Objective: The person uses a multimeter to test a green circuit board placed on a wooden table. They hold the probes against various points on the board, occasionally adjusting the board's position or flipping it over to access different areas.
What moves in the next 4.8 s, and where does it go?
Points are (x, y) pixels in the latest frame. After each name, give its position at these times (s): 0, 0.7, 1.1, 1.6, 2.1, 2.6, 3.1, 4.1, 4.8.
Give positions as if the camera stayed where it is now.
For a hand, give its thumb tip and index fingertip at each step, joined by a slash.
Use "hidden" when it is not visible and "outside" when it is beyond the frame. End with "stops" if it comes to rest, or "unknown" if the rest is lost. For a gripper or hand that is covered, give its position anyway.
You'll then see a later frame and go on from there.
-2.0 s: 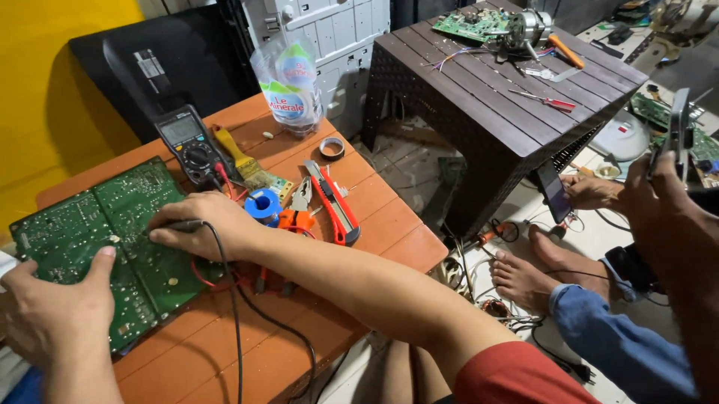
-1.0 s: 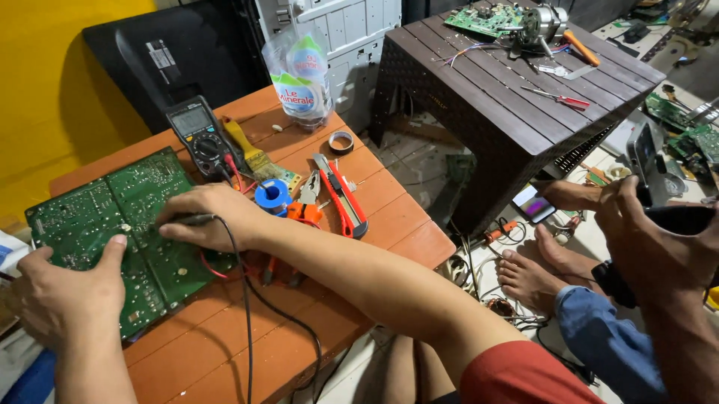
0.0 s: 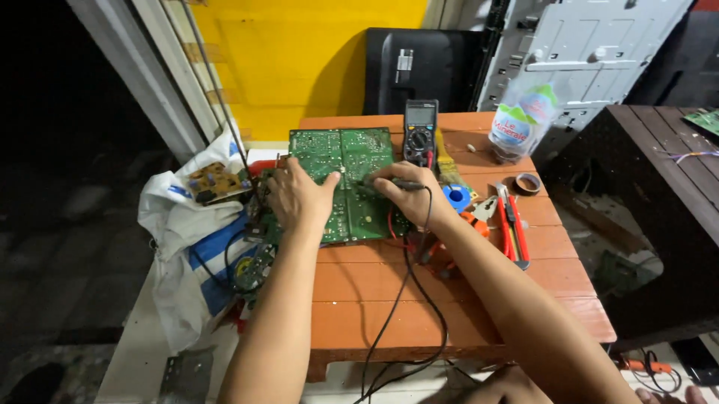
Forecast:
black multimeter probe: (404, 184) (394, 187) (383, 187) (385, 193) (375, 198) (380, 204) (382, 202) (380, 192) (383, 190)
left hand: (337, 177)/(297, 165) (339, 176)/(298, 165) (340, 175)/(298, 165) (340, 173)/(296, 161) (339, 176)/(299, 166) (339, 179)/(328, 154) (338, 180)/(343, 167) stops
right hand: (373, 183)/(372, 177) (371, 185)/(366, 174) (364, 190)/(363, 177) (364, 192)/(362, 180) (362, 199)/(359, 185) (365, 197)/(367, 183) (365, 196)/(368, 181) (361, 193)/(358, 179) (362, 190)/(360, 176)

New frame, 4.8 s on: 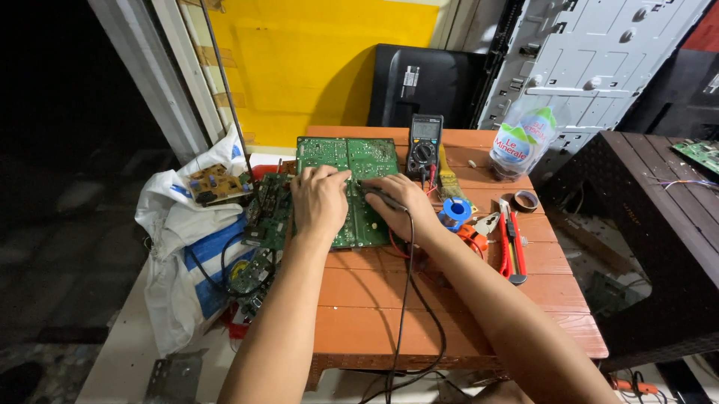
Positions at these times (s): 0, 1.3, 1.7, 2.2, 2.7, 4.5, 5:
black multimeter probe: (386, 199) (397, 204) (399, 204) (401, 206) (436, 208) (425, 201) (413, 203)
left hand: (340, 186)/(348, 176) (342, 190)/(343, 180) (341, 187)/(341, 181) (341, 191)/(348, 177) (346, 202)/(343, 188) unknown
right hand: (367, 198)/(365, 185) (378, 199)/(379, 190) (379, 199)/(381, 189) (387, 198)/(385, 180) (424, 182)/(428, 173) (424, 196)/(400, 173) (407, 199)/(397, 185)

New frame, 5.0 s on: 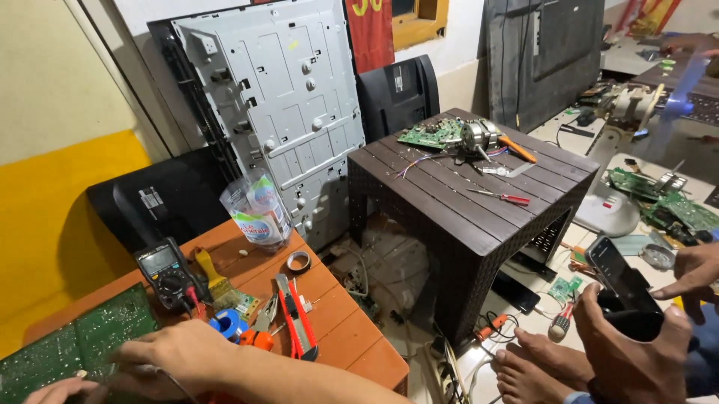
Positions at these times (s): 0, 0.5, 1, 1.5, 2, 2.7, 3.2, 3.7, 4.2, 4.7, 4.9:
black multimeter probe: (140, 369) (136, 383) (133, 385) (143, 376) (137, 376) (126, 377) (112, 380) (123, 366) (127, 365) (131, 364) (135, 362)
right hand: (115, 381)/(113, 361) (117, 393)/(120, 385) (115, 396)/(121, 385) (128, 383)/(129, 374) (118, 392)/(119, 377) outside/(89, 399) (76, 403)/(73, 391) (84, 393)/(83, 383) (87, 391)/(86, 382) stops

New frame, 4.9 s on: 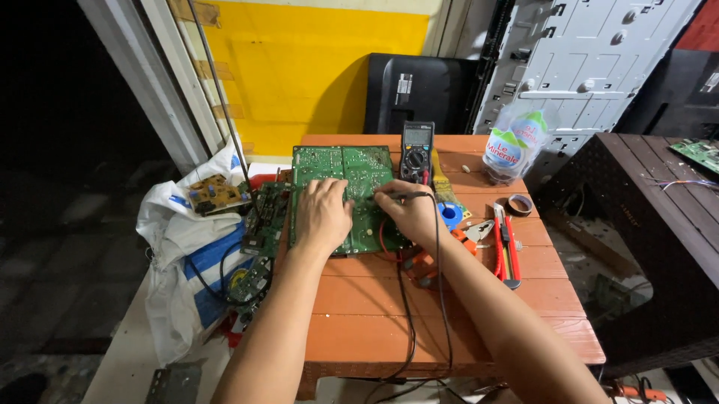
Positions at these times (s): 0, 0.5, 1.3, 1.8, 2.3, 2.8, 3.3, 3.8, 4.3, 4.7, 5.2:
black multimeter probe: (404, 196) (403, 194) (402, 194) (402, 193) (402, 195) (402, 195) (403, 197) (429, 188) (460, 199) hidden hidden
left hand: (348, 202)/(345, 185) (350, 202)/(345, 186) (351, 203)/(346, 186) (352, 201)/(348, 185) (352, 202)/(348, 186) (353, 202)/(349, 186) (353, 203)/(349, 187) (345, 212)/(355, 203) (346, 206)/(361, 204) (349, 205)/(355, 185) (345, 202)/(353, 180)
right hand: (374, 196)/(372, 190) (375, 196)/(372, 190) (376, 195)/(374, 190) (376, 194)/(376, 189) (378, 196)/(376, 193) (378, 197)/(377, 194) (377, 199)/(377, 194) (408, 181)/(414, 171) (462, 186)/(454, 188) (443, 188)/(438, 186) (432, 195)/(446, 182)

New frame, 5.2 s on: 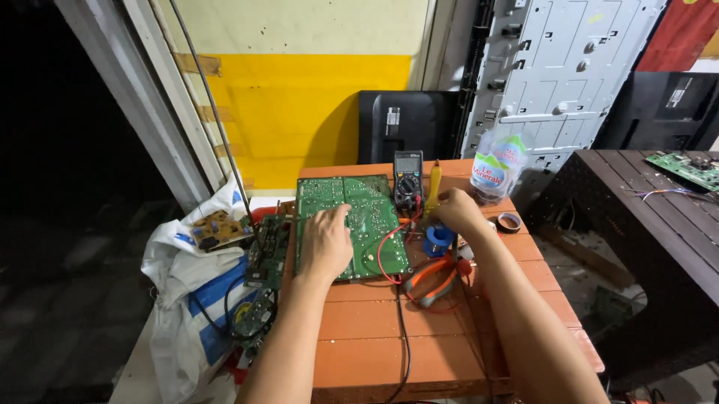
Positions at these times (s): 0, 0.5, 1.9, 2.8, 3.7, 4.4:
yellow-handled paintbrush: (434, 193) (411, 182) (408, 195) (386, 210) (361, 230) (452, 196)
left hand: (341, 228)/(348, 208) (340, 230)/(340, 203) (338, 229)/(338, 198) (336, 231)/(339, 201) (321, 207)/(319, 196) (343, 205)/(337, 194)
right hand: (423, 217)/(436, 204) (393, 200)/(406, 189) (397, 220)/(410, 216) (375, 221)/(372, 206) (352, 244)/(343, 233) (451, 204)/(460, 208)

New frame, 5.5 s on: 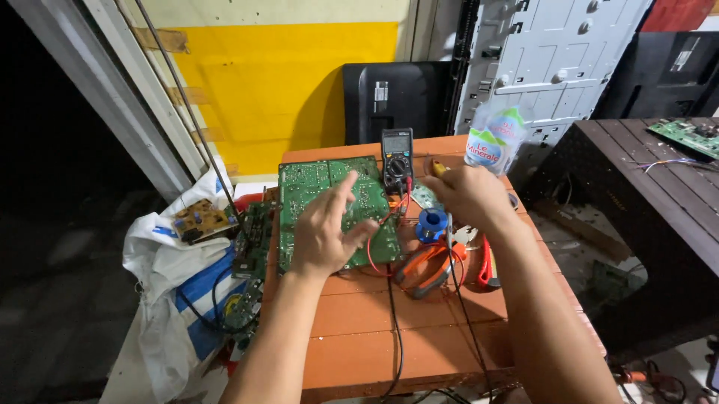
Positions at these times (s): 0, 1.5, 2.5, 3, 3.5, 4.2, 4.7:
black multimeter probe: (449, 228) (345, 230) stops
yellow-handled paintbrush: (439, 171) (446, 197) stops
left hand: (379, 231)/(357, 178) (304, 207)/(273, 198) (304, 208)/(274, 197) (304, 208)/(274, 197) (302, 207)/(274, 197) (298, 206)/(273, 197) (286, 212)/(274, 200)
right hand: (427, 190)/(439, 197) (328, 236)/(324, 227) (329, 235)/(323, 226) stops

